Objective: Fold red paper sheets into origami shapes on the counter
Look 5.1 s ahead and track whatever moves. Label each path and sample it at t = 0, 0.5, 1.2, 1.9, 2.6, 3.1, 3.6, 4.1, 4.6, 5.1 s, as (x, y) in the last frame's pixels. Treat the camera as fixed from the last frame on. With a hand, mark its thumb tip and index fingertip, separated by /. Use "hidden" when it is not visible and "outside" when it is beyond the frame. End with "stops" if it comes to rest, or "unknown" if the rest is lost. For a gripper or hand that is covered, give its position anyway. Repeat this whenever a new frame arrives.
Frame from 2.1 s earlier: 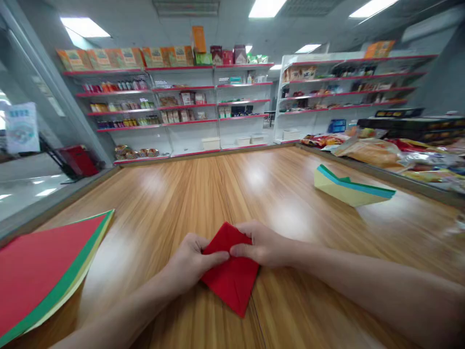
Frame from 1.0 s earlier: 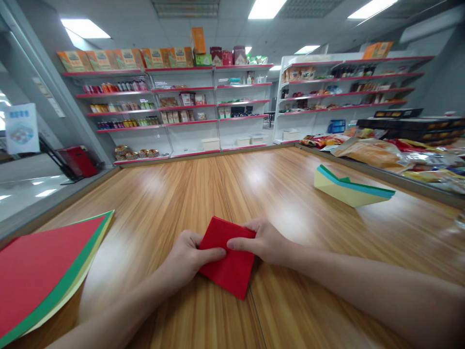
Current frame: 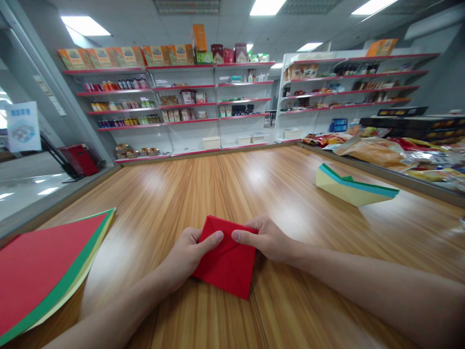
folded red origami paper: (226, 257) (226, 258) (225, 266) (225, 267) (222, 268) (231, 255) (236, 265) (240, 268) (242, 267) (245, 268)
left hand: (224, 234)/(226, 253) (223, 233)/(226, 254) (222, 237)/(231, 232) (222, 236)/(231, 240) (224, 238)/(231, 245) (221, 234)/(226, 236) (227, 246)/(222, 269) (231, 248)/(216, 272) (234, 249)/(221, 274) (237, 254)/(218, 286)
right hand: (235, 234)/(245, 252) (235, 235)/(248, 252) (233, 243)/(251, 256) (232, 250)/(251, 257) (233, 248)/(247, 260) (235, 227)/(237, 239) (236, 233)/(232, 240) (233, 241)/(232, 242) (234, 238)/(233, 242) (237, 224)/(241, 242)

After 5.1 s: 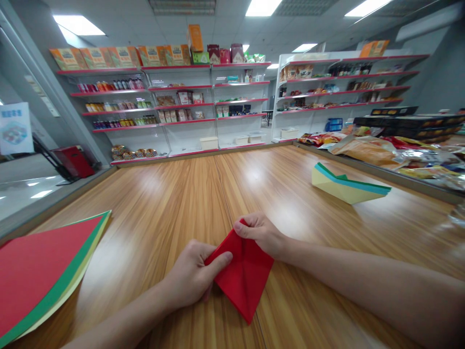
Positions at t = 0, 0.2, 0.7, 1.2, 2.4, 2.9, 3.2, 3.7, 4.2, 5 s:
folded red origami paper: (242, 269) (240, 268) (242, 269) (245, 263) (224, 257) (217, 253) (215, 241) (226, 228) stops
left hand: (234, 255)/(215, 287) (232, 247)/(214, 278) (228, 274)/(233, 254) (232, 282)/(236, 259) (196, 230)/(203, 235) (203, 226)/(206, 223) (198, 220)/(200, 217) (210, 227)/(206, 217) (226, 243)/(218, 266) (228, 254)/(219, 276)
right hand: (234, 224)/(238, 242) (227, 230)/(230, 228) (229, 240)/(229, 220) (230, 247)/(235, 209) (225, 220)/(236, 232) (217, 224)/(222, 223) (218, 217)/(225, 213) (220, 216)/(223, 206) (217, 220)/(219, 228) (212, 216)/(225, 236)

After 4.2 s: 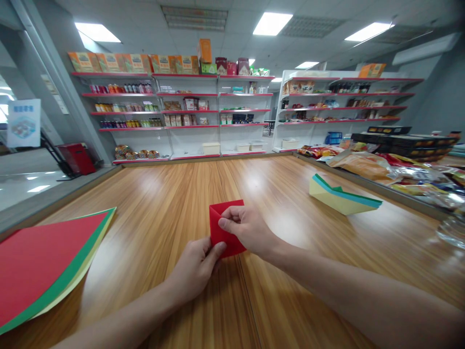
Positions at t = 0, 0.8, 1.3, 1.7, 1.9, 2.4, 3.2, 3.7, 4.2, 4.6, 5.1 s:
folded red origami paper: (227, 229) (228, 231) (228, 228) (229, 229) (220, 218) (219, 214) (213, 209) (212, 209) (211, 209) (213, 210) (222, 215)
left hand: (227, 243)/(219, 264) (228, 254)/(219, 275) (225, 247)/(216, 270) (223, 246)/(216, 269) (215, 233)/(210, 258) (221, 237)/(222, 255) (212, 231)/(216, 248) (212, 230)/(217, 245) (209, 230)/(213, 246) (213, 231)/(217, 245) (215, 237)/(219, 252)
right hand: (220, 221)/(221, 229) (216, 217)/(227, 236) (217, 220)/(227, 234) (217, 220)/(230, 236) (217, 221)/(226, 233) (216, 223)/(229, 231) (223, 213)/(225, 218) (225, 213)/(230, 221) (225, 215)/(228, 211) (224, 217)/(225, 219) (218, 223)/(223, 228)

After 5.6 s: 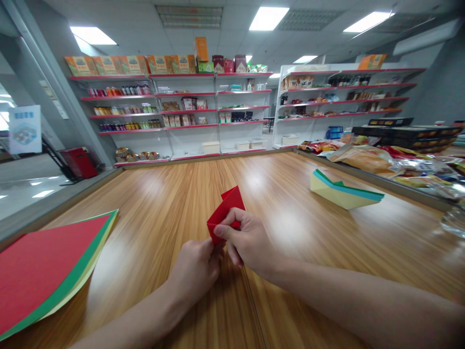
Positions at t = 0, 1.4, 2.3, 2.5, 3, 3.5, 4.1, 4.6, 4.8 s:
folded red origami paper: (225, 213) (218, 210) (215, 210) (214, 211) (222, 213) (226, 213) (223, 213) stops
left hand: (218, 246)/(225, 260) (216, 237)/(219, 251) (214, 236)/(218, 252) (216, 238)/(218, 255) (215, 241)/(220, 256) (216, 251)/(226, 257) (217, 252)/(221, 259) (214, 244)/(223, 252) (212, 250)/(221, 254)
right hand: (214, 226)/(226, 231) (219, 221)/(222, 219) (223, 216)/(231, 221) (223, 217)/(235, 224) (216, 231)/(227, 236) (212, 243)/(216, 244) (212, 251)/(213, 253) (215, 239)/(213, 239) (208, 248)/(212, 242)

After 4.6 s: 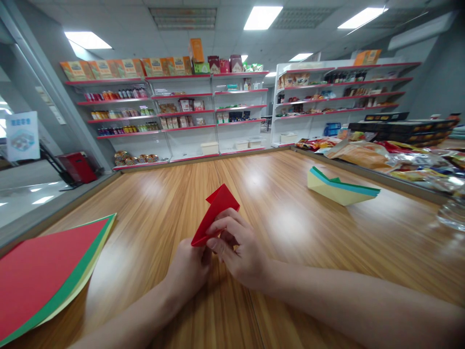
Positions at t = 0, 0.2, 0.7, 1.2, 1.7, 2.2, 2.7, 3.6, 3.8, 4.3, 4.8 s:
folded red origami paper: (217, 212) (216, 214) (220, 212) (222, 209) (221, 211) (217, 207) (214, 206) (205, 215) (204, 216) (209, 206) (207, 209)
left hand: (211, 244)/(220, 252) (210, 250)/(218, 254) (212, 244)/(219, 249) (214, 230)/(220, 249) (216, 234)/(217, 253) (213, 232)/(211, 249) (215, 228)/(213, 243) (219, 233)/(218, 232) (219, 232)/(216, 232) (215, 226)/(217, 238) (213, 229)/(211, 243)
right hand: (211, 240)/(208, 239) (204, 249)/(207, 243) (208, 244)/(210, 242) (218, 219)/(228, 229) (221, 227)/(237, 239) (222, 229)/(234, 240) (219, 214)/(227, 197) (219, 217)/(223, 232) (218, 223)/(228, 240) (220, 215)/(231, 243) (216, 225)/(226, 248)

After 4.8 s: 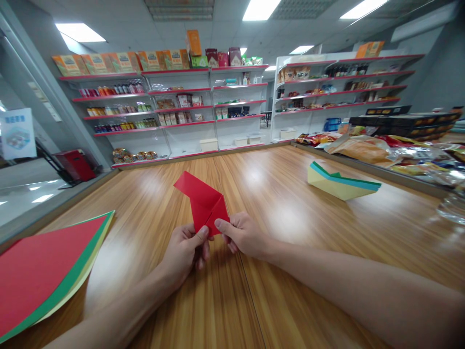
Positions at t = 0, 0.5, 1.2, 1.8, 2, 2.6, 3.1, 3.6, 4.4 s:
folded red origami paper: (206, 206) (217, 210) (200, 214) (221, 219) (218, 220) (205, 234) (209, 236) (206, 230) (204, 208)
left hand: (212, 225)/(210, 239) (220, 231)/(216, 244) (210, 223)/(210, 218) (222, 241)/(218, 209) (219, 241)/(219, 216) (205, 235)/(214, 224) (207, 237)/(210, 228) (197, 237)/(209, 220) (203, 216)/(206, 214)
right hand: (215, 221)/(226, 244) (229, 204)/(239, 230) (222, 225)/(224, 229) (226, 207)/(224, 205) (229, 211)/(231, 192) (220, 231)/(208, 233) (209, 252)/(210, 245) (211, 238)/(207, 224) (205, 250)/(198, 245)

